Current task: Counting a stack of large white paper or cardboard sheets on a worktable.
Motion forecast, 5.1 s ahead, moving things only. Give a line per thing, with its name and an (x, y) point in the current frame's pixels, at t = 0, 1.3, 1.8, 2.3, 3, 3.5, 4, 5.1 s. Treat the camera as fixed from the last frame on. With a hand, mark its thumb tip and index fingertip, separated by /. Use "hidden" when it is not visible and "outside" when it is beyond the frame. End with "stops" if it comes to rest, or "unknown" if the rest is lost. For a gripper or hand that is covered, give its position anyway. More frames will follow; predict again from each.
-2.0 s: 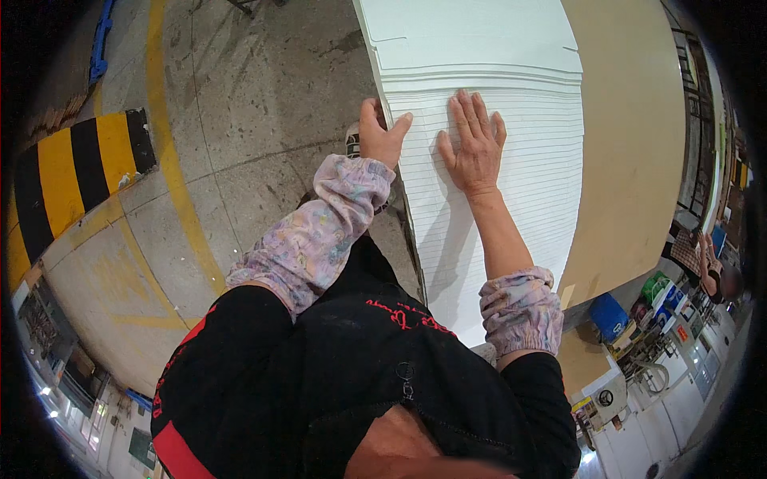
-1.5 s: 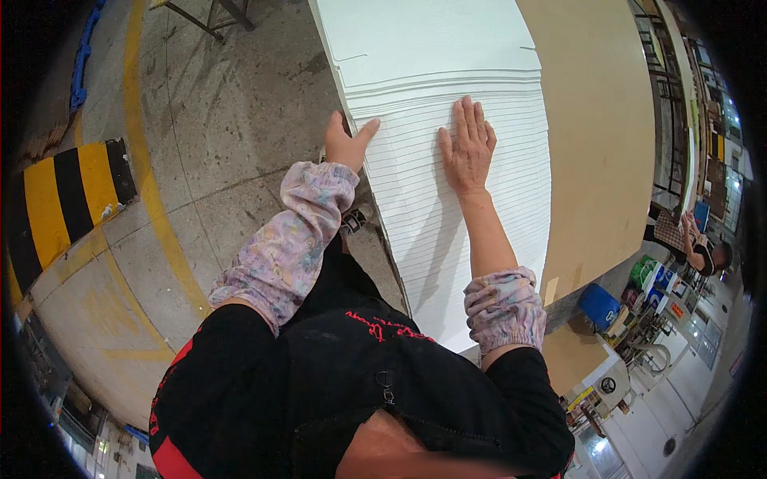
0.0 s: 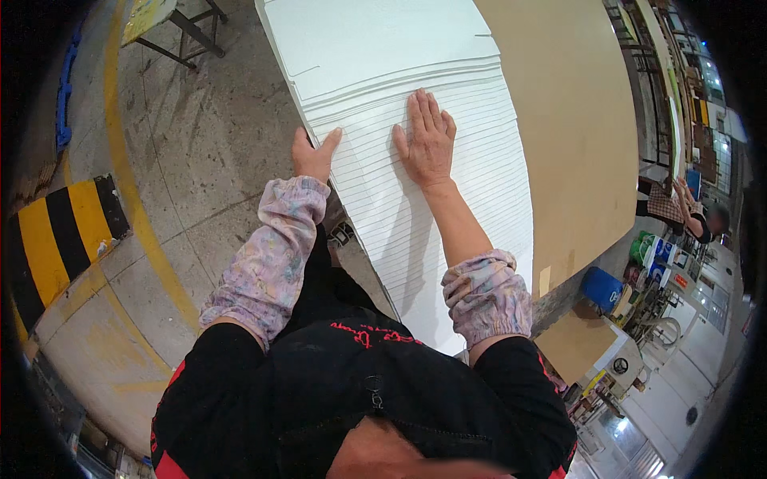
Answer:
bunch of large white cardboard sheets: (383, 42) (383, 42) (383, 42) (383, 42) (401, 7) outside (403, 12) (392, 32)
left hand: (339, 131)/(322, 128) (323, 124)/(311, 119) (320, 121)/(282, 110) (325, 127)/(298, 105) (309, 134)/(292, 120) (305, 125)/(295, 120) (311, 125)/(307, 112) (322, 124)/(319, 135)
right hand: (401, 129)/(417, 99) (390, 123)/(400, 88) (387, 121)/(397, 84) (464, 81)/(462, 81) (428, 104)/(421, 101) (436, 97)/(419, 97) (418, 110)/(398, 110) (489, 83)/(496, 89)

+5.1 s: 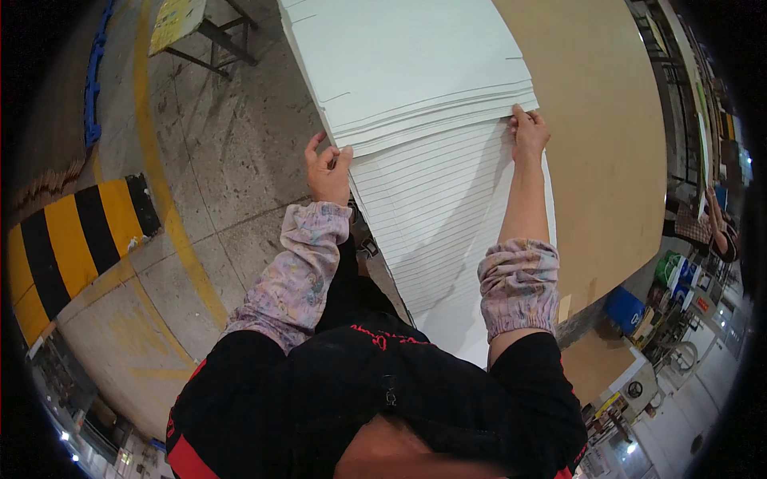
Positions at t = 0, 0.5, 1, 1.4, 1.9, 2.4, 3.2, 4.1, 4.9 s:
bunch of large white cardboard sheets: (413, 62) (413, 59) (414, 62) (421, 69) (427, 72) (423, 68) (432, 76) (441, 88) (454, 89)
left hand: (348, 150)/(344, 160) (356, 157)/(344, 156) (358, 157)/(347, 150) (361, 157)/(349, 147) (363, 158)/(353, 146) (363, 161)/(353, 145) (371, 147)/(372, 144) (366, 120)/(381, 135) (385, 150)/(396, 157)
right hand: (513, 107)/(519, 113) (522, 102)/(547, 100) (519, 88)/(535, 88) (524, 88)/(539, 85) (528, 92)/(543, 91) (521, 92)/(532, 86) (518, 96)/(535, 88) (532, 114)/(548, 105) (561, 117)/(558, 128)

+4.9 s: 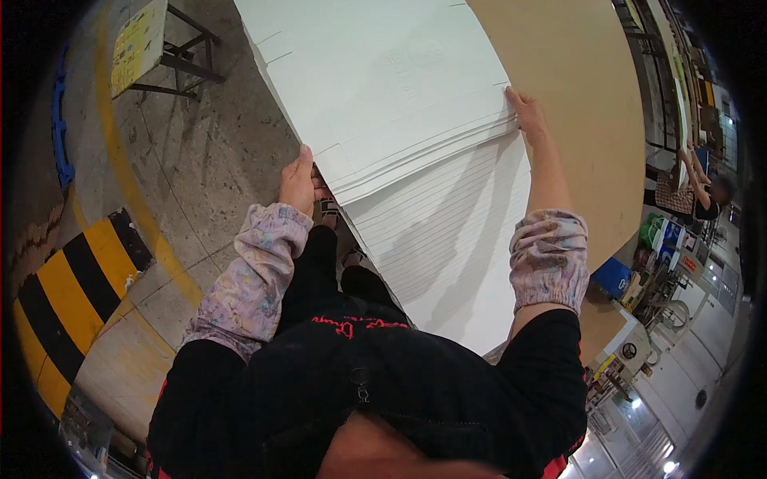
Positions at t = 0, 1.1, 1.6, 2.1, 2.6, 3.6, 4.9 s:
bunch of large white cardboard sheets: (383, 78) (396, 97) (395, 95) (390, 94) (399, 100) (401, 104) (404, 107)
left hand: (316, 151)/(330, 155) (318, 142)/(329, 161) (323, 139)/(332, 156) (328, 143)/(330, 155) (340, 156)/(340, 169) (349, 170)/(345, 164) (349, 179)/(345, 188)
right hand: (506, 91)/(505, 102) (511, 86)/(509, 98) (510, 84)/(511, 101) (510, 97)/(511, 108) (512, 101)/(509, 108) (503, 110)/(503, 114) (508, 102)/(503, 105)

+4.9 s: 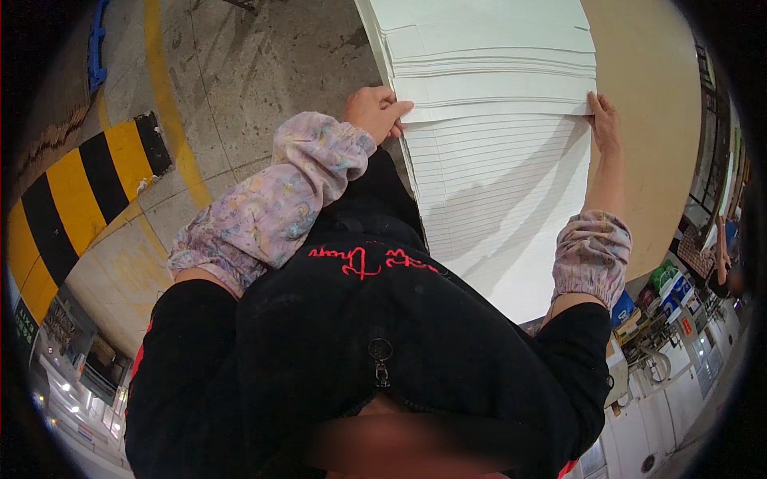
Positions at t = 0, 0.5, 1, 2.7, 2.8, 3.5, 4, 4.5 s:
left hand: (409, 108)/(401, 116) (406, 107)/(390, 117) (411, 114)/(390, 115) (411, 102)/(407, 108) (410, 103)/(405, 109) (403, 116)/(387, 119) (401, 127)/(380, 122) (395, 107)/(383, 102)
right hand: (590, 93)/(584, 94) (587, 92)/(582, 94) (586, 99)/(595, 99) (551, 118)/(543, 119) (552, 116)/(545, 117) (540, 116)/(542, 116) (499, 140)/(521, 121) (469, 121)/(465, 112)

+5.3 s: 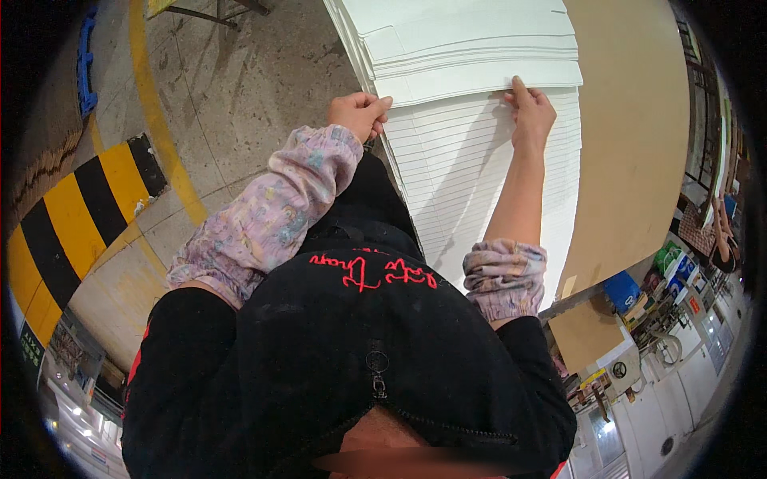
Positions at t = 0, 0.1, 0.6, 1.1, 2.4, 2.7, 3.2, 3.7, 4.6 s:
bunch of large white cardboard sheets: (467, 48) (467, 49) (464, 49) (464, 48) (459, 42) (463, 45) (462, 34) stops
left hand: (389, 101)/(385, 112) (389, 101)/(385, 112) (387, 109)/(376, 118) (387, 117)/(375, 116) (384, 115)/(379, 111) (386, 116)/(381, 110) (388, 116)/(380, 111) (389, 108)/(376, 104) (381, 106)/(371, 97)
right hand: (516, 80)/(517, 86) (512, 81)/(518, 89) (510, 83)/(515, 91) (474, 107)/(492, 86) (460, 116)/(474, 87) (458, 116)/(470, 87) (459, 115)/(470, 85) stops

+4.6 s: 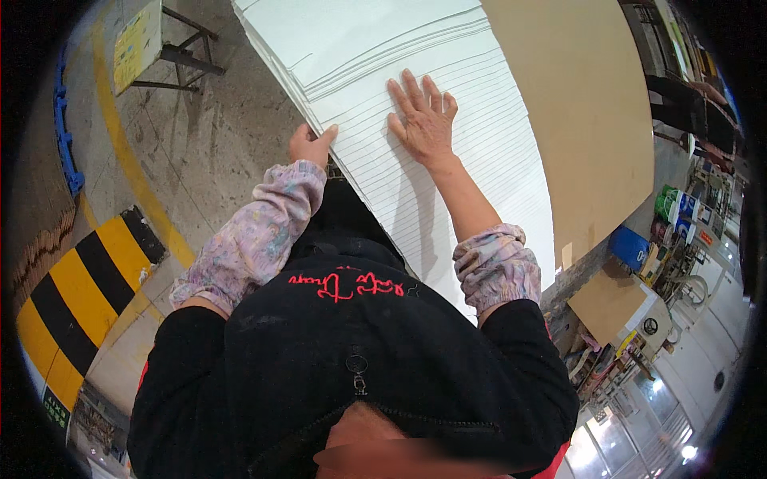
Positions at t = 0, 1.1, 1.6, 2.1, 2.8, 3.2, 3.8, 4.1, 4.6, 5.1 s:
bunch of large white cardboard sheets: (381, 43) (382, 46) (389, 51) (395, 51) (390, 48) (385, 44) (390, 44) (390, 41) stops
right hand: (396, 116)/(397, 84) (499, 56)/(507, 58) (490, 58)/(495, 62) (493, 62)/(498, 68) (494, 62)/(507, 54) (495, 54)/(503, 55) (500, 57)/(507, 51) stops

